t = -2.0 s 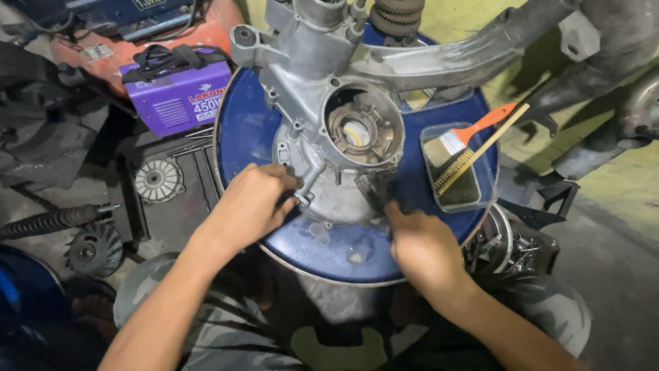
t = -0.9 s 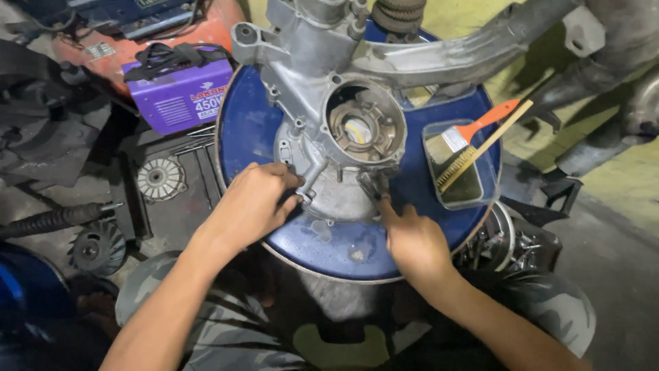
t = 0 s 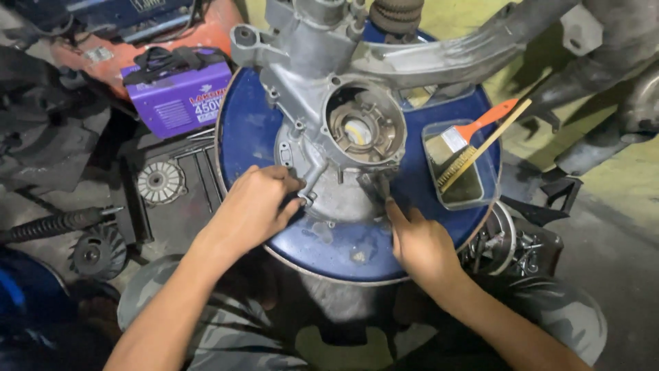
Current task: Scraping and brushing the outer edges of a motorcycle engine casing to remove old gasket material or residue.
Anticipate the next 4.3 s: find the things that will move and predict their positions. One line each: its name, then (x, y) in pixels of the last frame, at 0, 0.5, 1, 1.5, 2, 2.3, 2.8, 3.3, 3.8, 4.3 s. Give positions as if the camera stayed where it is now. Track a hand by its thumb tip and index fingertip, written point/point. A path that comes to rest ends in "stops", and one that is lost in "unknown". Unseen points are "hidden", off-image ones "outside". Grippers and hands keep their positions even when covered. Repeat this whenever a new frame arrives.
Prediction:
small black wire brush: (384, 192) (380, 187) (376, 192) (382, 198) (382, 196) (379, 192) (379, 193) (378, 193) (374, 191) (348, 203)
right hand: (401, 224)/(388, 208) (402, 218)/(390, 203) (403, 217)/(391, 207) (411, 226)/(401, 217) (409, 223)/(398, 212) (409, 219)/(397, 206) (411, 218)/(396, 205) (413, 225)/(396, 202) (394, 215)/(381, 207) (372, 216)/(356, 218)

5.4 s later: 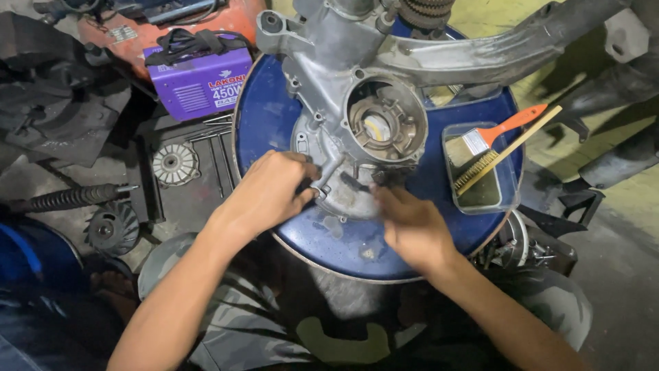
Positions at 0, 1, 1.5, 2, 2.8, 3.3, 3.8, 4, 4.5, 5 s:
small black wire brush: (359, 187) (360, 189) (355, 211) (366, 216) (390, 209) (373, 200) (363, 206) (364, 207) (378, 191) (377, 192)
left hand: (311, 194)/(311, 187) (312, 195)/(312, 186) (313, 196)/(315, 186) (311, 198)/(313, 186) (312, 197)/(315, 184) (313, 199)/(315, 182) (343, 212)/(319, 180) (340, 211)/(317, 183) (334, 204)/(317, 182) (319, 203)/(315, 184)
right hand: (384, 205)/(375, 204) (393, 211)/(374, 206) (384, 218)/(372, 221) (393, 223)/(386, 229) (415, 210)/(408, 214) (397, 201)/(388, 206) (387, 210)/(379, 210) (388, 209)/(380, 210) (399, 207)/(392, 206) (404, 205)/(396, 208)

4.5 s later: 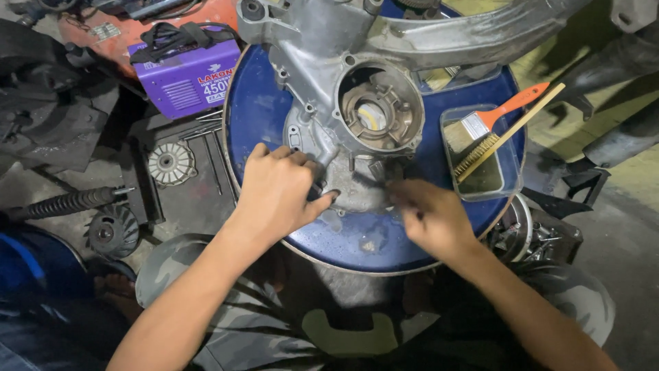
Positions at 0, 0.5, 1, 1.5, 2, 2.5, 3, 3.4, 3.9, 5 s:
small black wire brush: (375, 183) (374, 184) (376, 185) (371, 182) (365, 181) (357, 189) (347, 174) (373, 166) (366, 163) (375, 171)
left hand: (330, 199)/(311, 176) (314, 198)/(309, 178) (313, 195)/(310, 179) stops
right hand: (397, 198)/(390, 198) (402, 197)/(394, 200) (400, 199)/(394, 200) (394, 198)/(387, 198) (384, 197)/(380, 199) (377, 200)/(373, 204) (375, 206)/(359, 195) (398, 186)/(379, 183) (400, 188)/(373, 178) (404, 190)/(387, 185)

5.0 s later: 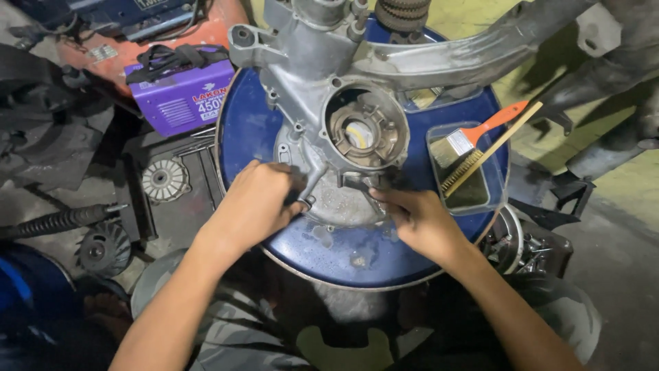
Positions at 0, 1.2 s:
right hand: (390, 206)/(373, 202) (384, 211)/(356, 199)

